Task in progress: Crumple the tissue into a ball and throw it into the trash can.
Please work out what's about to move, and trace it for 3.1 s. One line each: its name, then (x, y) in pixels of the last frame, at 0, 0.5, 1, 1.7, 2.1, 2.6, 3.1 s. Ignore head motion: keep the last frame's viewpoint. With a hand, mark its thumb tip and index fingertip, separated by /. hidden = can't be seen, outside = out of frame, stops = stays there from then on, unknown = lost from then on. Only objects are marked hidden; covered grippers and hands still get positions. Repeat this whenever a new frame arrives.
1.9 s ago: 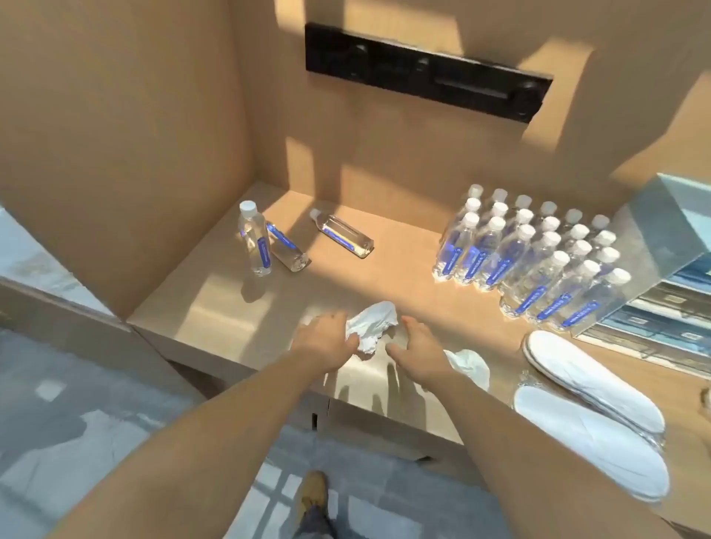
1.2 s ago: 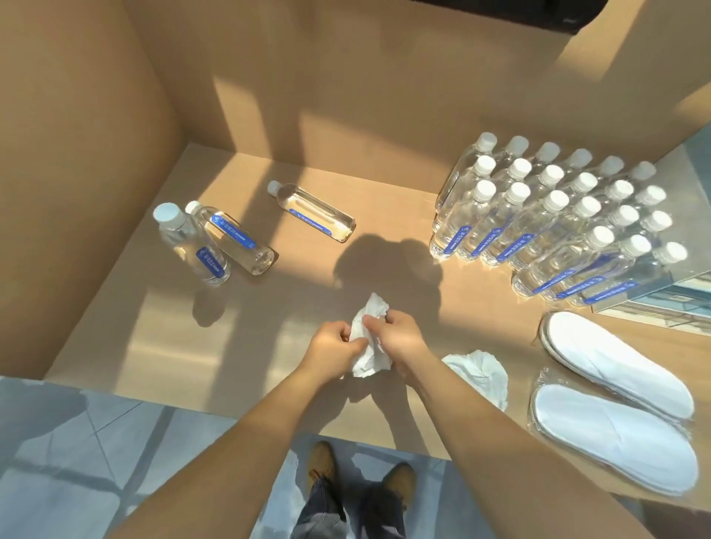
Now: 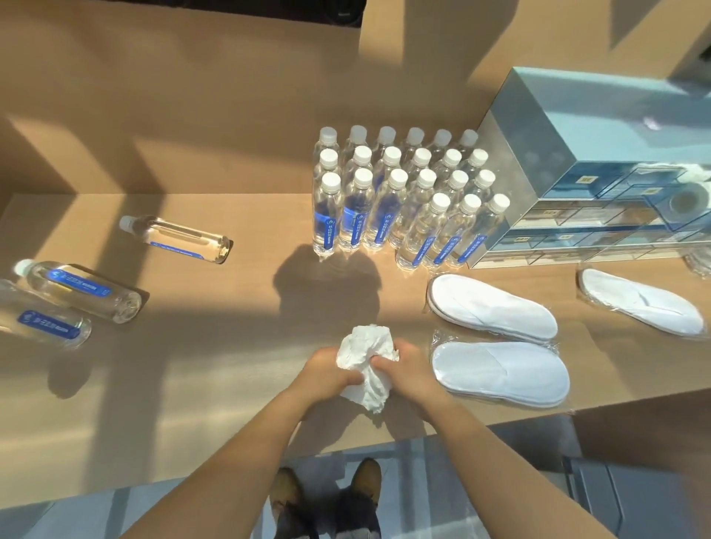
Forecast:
white tissue sheet: (368, 365) (508, 411) outside outside outside outside outside
left hand: (363, 377)/(364, 371) (503, 395)/(506, 385) outside outside outside outside outside
right hand: (374, 363)/(370, 352) (549, 402)/(528, 389) outside outside outside outside outside

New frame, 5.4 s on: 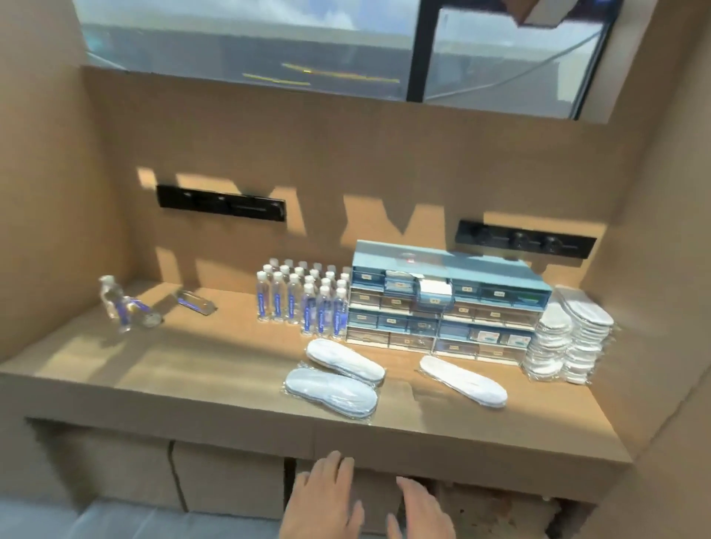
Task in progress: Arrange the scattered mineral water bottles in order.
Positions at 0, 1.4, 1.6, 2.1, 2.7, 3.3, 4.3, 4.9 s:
water bottle with blue label: (114, 303) (114, 303) (113, 303) (124, 305) (266, 296) (292, 302) (296, 307) (296, 307)
left hand: (359, 533)/(350, 496) (105, 284)/(87, 271) (114, 288)/(88, 279) (113, 290)/(115, 280) (243, 285)/(254, 275) (284, 289)/(283, 286) (126, 286)/(120, 291) (141, 300)/(134, 302)
right hand: (377, 518)/(385, 485) (121, 291)/(142, 275) (125, 297)/(143, 295) (112, 298)/(109, 288) (241, 294)/(251, 288) (292, 298)/(286, 300) (154, 300)/(163, 298) (129, 307)/(138, 306)

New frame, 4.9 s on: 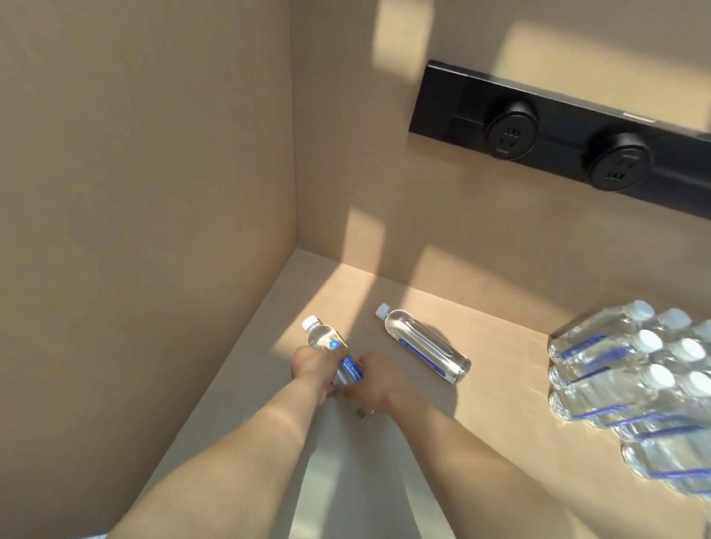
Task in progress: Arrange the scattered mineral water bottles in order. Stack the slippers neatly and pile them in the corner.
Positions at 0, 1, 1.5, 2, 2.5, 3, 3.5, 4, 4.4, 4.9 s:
water bottle with blue label: (337, 358) (640, 427) (653, 436) stops
water bottle with blue label: (424, 345) (424, 345) (424, 345) (415, 335) (426, 323) (625, 435) (609, 422) (603, 419) stops
left hand: (349, 354)/(335, 354) (677, 464)/(662, 429) (696, 472)/(668, 428) (420, 333)/(412, 348) (452, 333)/(442, 336) (660, 465)/(630, 427) (640, 455)/(624, 427) (626, 468)/(591, 439) outside outside
right hand: (341, 387)/(356, 387) (654, 474)/(643, 468) (658, 481)/(648, 484) (441, 365)/(445, 350) (448, 352)/(453, 349) (650, 453)/(635, 443) (623, 461)/(624, 462) (648, 504)/(662, 505) outside outside

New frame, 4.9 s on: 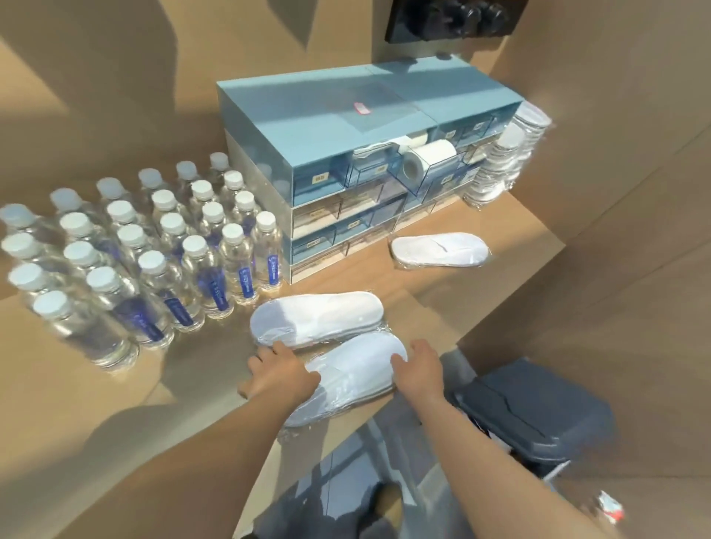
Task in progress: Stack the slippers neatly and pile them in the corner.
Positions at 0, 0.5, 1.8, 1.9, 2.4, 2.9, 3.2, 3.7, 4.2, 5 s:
wrapped white slippers: (342, 376) (339, 382) (348, 315) (346, 311) (313, 323) (343, 318) (435, 281) (506, 284) (456, 243) (455, 251)
wrapped white slippers: (318, 317) (318, 317) (318, 317) (318, 317) (332, 321) (347, 325) (438, 287) (509, 282) (461, 247) (459, 253)
wrapped white slippers: (440, 250) (440, 250) (440, 250) (440, 250) (440, 250) (440, 250) (440, 250) (440, 250) (440, 250) (452, 264)
left hand: (312, 373)/(277, 351) (315, 387)/(268, 380) (401, 330)/(385, 325) (329, 319)/(309, 320) (268, 317)/(252, 332) (300, 304)/(298, 309) (398, 259)/(383, 256) (510, 238)/(503, 231) (443, 223)/(421, 223) (470, 216)/(456, 215)
right hand: (395, 357)/(409, 349) (394, 349)/(407, 347) (338, 294)/(344, 289) (327, 295)/(328, 292) (312, 295)/(316, 284) (391, 302)/(390, 302) (484, 278)/(488, 276) (544, 267)/(520, 267) (478, 239)/(471, 242) (460, 248)/(460, 257)

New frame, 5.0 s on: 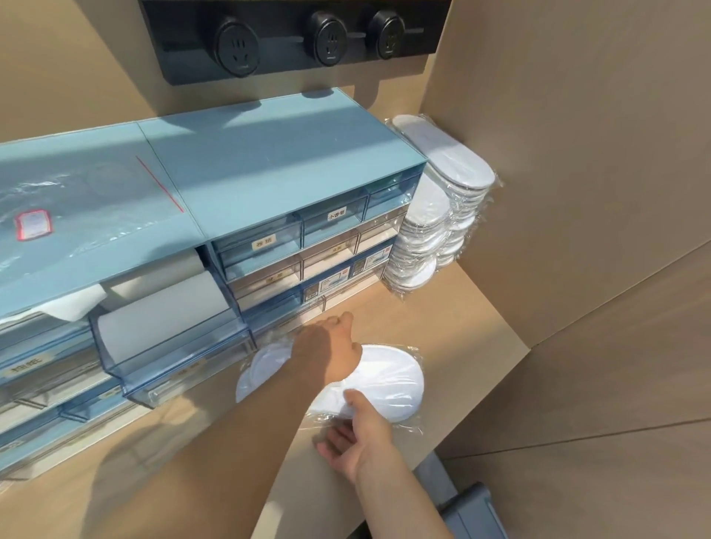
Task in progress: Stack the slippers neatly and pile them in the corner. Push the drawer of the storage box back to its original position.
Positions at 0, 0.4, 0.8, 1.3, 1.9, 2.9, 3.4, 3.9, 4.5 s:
wrapped white slippers: (344, 381) (325, 404) (414, 334) (419, 309) (518, 179) (409, 139) (421, 147) stops
wrapped white slippers: (344, 390) (331, 412) (419, 312) (425, 285) (527, 172) (420, 146) (423, 161) stops
wrapped white slippers: (344, 397) (332, 417) (415, 294) (421, 264) (505, 187) (420, 164) (424, 174) stops
left hand: (354, 338)/(344, 327) (352, 371)/(329, 359) (399, 385)/(380, 312) (423, 357)/(400, 303) (534, 161)/(512, 170) (466, 221)/(427, 219) (407, 260)/(407, 208) outside (148, 376)/(133, 373)
right hand: (337, 392)/(337, 407) (327, 407)/(327, 402) (419, 378)/(415, 340) (426, 349)/(428, 303) (549, 232)/(526, 222) (436, 176)/(443, 195) (346, 258)/(344, 241) (199, 374)/(211, 383) (228, 342)/(244, 350)

